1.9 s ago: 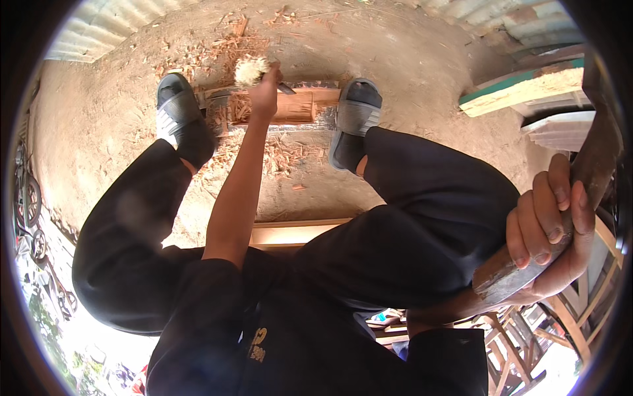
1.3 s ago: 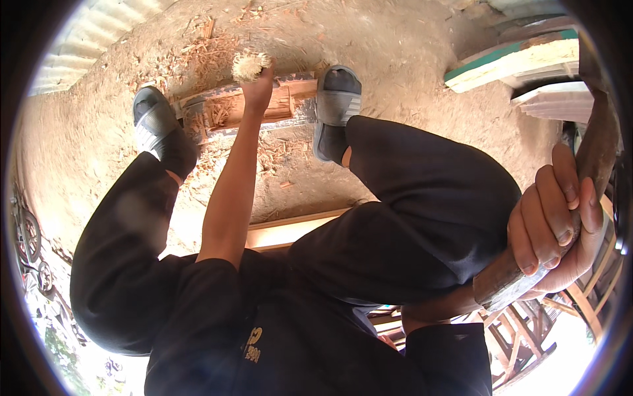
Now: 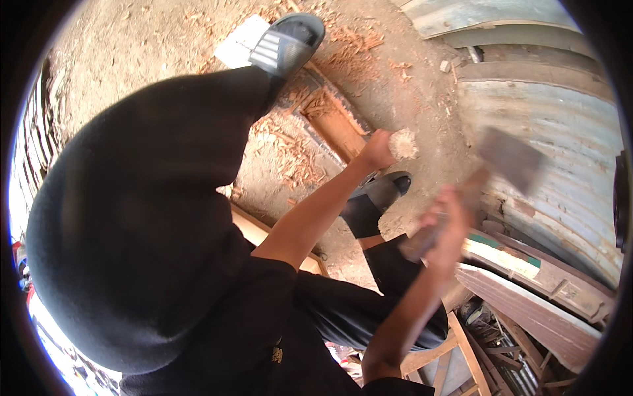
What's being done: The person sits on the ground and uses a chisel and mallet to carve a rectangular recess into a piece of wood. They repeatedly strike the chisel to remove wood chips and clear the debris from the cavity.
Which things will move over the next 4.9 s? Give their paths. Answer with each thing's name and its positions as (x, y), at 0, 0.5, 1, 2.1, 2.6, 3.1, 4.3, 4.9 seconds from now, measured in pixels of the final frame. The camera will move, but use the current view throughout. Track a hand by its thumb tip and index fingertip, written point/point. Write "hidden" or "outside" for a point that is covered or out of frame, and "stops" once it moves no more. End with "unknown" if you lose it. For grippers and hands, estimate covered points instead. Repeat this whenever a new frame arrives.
chisel with frayed wooden handle: (396, 147) (390, 146) (401, 145) (402, 147) (397, 146) (331, 84) (388, 126) (393, 140)
hatchet with wooden handle: (475, 188) (409, 183) (453, 197) (571, 245) (459, 214) (513, 318) (499, 321) (461, 222)
left hand: (400, 158)/(400, 138) (397, 154)/(400, 133) (402, 155)/(402, 132) (401, 157)/(405, 136) (398, 156)/(398, 135) (346, 76)/(340, 84) (400, 137)/(402, 130) (400, 151)/(402, 142)
right hand: (448, 189)/(445, 193) (384, 194)/(385, 206) (409, 190)/(404, 196) (561, 230)/(546, 240) (430, 229)/(427, 237) (506, 315)/(498, 320) (496, 315)/(486, 320) (437, 223)/(426, 235)

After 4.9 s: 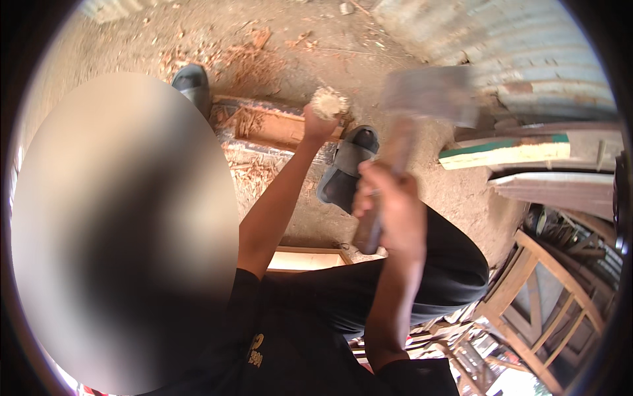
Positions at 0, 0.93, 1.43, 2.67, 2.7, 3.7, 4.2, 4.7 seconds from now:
chisel with frayed wooden handle: (326, 107) (344, 109) (346, 110) (342, 112) (342, 108) (327, 111) (326, 110) (324, 104)
hatchet with wooden handle: (401, 147) (558, 89) (537, 93) (452, 109) (494, 98) (542, 225) (535, 257) (529, 254)
left hand: (339, 112)/(336, 103) (344, 118)/(339, 93) (342, 120)/(336, 94) (354, 118)/(341, 96) (352, 117)/(340, 95) (342, 118)/(334, 98) (336, 109)/(331, 98) (333, 108)/(330, 93)
right hand: (368, 166)/(366, 186) (483, 86)/(471, 113) (493, 97)/(489, 118) (401, 127)/(395, 143) (436, 101)/(422, 120) (532, 234)/(519, 246) (528, 271)/(520, 282) (530, 264)/(522, 276)

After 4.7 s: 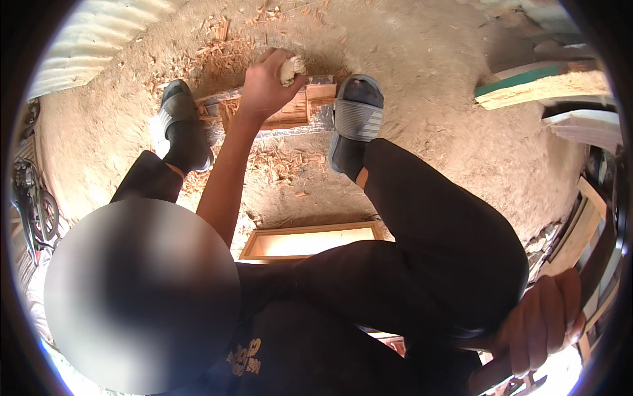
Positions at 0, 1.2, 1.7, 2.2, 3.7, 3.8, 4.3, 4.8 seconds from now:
chisel with frayed wooden handle: (291, 72) (243, 96) (265, 89) (283, 103) (316, 109) (327, 109) (333, 109) (335, 114)
hatchet with wooden handle: (586, 282) (579, 289) (583, 272) (577, 275) (322, 162) (332, 162) (333, 167) (452, 215)
left hand: (304, 72)/(294, 57) (267, 91)/(245, 77) (278, 92)/(279, 85) (312, 109)/(302, 94) (327, 111)/(311, 89) (334, 116)/(320, 93) (345, 119)/(335, 91) (338, 122)/(330, 98)
right hand: (580, 306)/(566, 317) (578, 304)/(562, 314) (575, 310)/(561, 314) (575, 307)/(560, 315) (307, 185)/(313, 192) (315, 185)/(322, 192) (335, 175)/(339, 185) (364, 172)/(363, 186)

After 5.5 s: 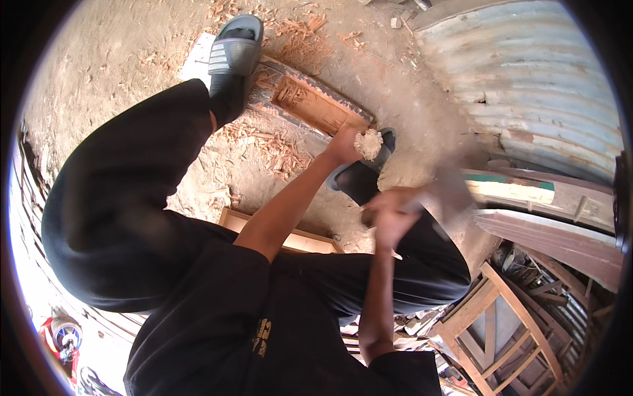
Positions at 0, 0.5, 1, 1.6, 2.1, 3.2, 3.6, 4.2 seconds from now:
chisel with frayed wooden handle: (364, 144) (324, 93) (321, 105) (322, 105) (328, 109) (307, 82) (295, 74) (308, 83)
hatchet with wooden handle: (425, 198) (502, 236) (503, 246) (502, 245) (499, 246) (494, 246) stops
left hand: (362, 152)/(365, 134) (341, 92)/(337, 89) (337, 107)/(329, 101) (340, 112)/(333, 102) (345, 117)/(339, 106) (324, 83)/(316, 86) (310, 79)/(305, 80) (324, 89)/(318, 87)
right hand: (390, 190)/(387, 197) (480, 239)/(475, 241) (489, 251)/(483, 258) (488, 253)/(481, 258) (483, 253)/(478, 258) (478, 255)/(472, 260) (478, 257)/(472, 260) (476, 251)/(470, 256)

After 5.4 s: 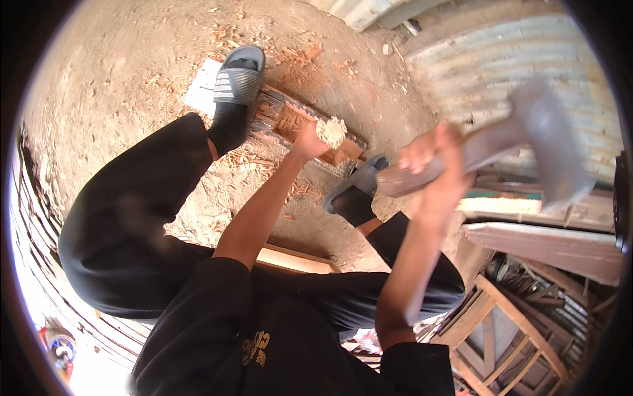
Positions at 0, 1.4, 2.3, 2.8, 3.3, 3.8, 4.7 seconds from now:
chisel with frayed wooden handle: (327, 134) (335, 141) (330, 141) (329, 141) (332, 146) (318, 139) (299, 159)
hatchet with wooden handle: (492, 144) (361, 186) (522, 178) (393, 173) (363, 179) (507, 240) (504, 282)
left hand: (335, 138)/(333, 128) (330, 148)/(332, 126) (323, 147)/(324, 132) (323, 147)/(323, 131) (326, 149)/(327, 135) (306, 155)/(301, 121) (289, 170)/(292, 162)
right hand: (444, 129)/(434, 145) (337, 201)/(338, 206) (488, 181)/(475, 181) (364, 198)/(364, 199) (341, 198)/(347, 210) (490, 246)/(484, 244) (504, 285)/(499, 289)

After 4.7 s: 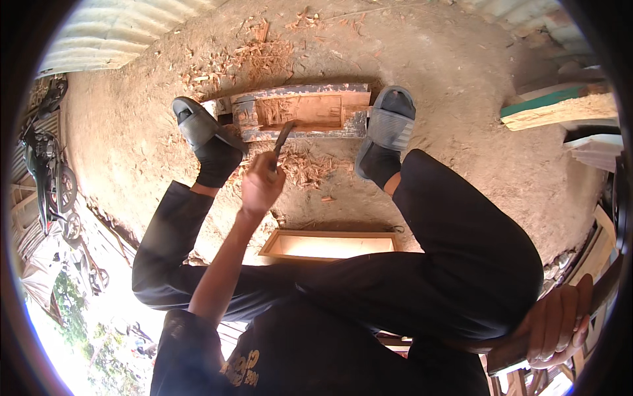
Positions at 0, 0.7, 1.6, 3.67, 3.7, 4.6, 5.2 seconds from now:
chisel with frayed wooden handle: (276, 153) (281, 133) (286, 128) (321, 113) (321, 109) (331, 104) (330, 105)
hatchet with wooden handle: (591, 302) (588, 303) (590, 303) (281, 169) (292, 164) (307, 130) (320, 136)
left hand: (276, 167)/(274, 159) (286, 140)/(282, 131) (271, 111)/(288, 107) (290, 98)/(304, 108) (291, 96)/(304, 106) (302, 94)/(316, 99) (303, 97)/(317, 105)
right hand: (586, 314)/(579, 315) (584, 310)/(578, 311) (584, 313)/(579, 314) (266, 162)/(271, 155) (279, 157)/(281, 152) (300, 161)/(307, 167) (314, 169)/(323, 179)

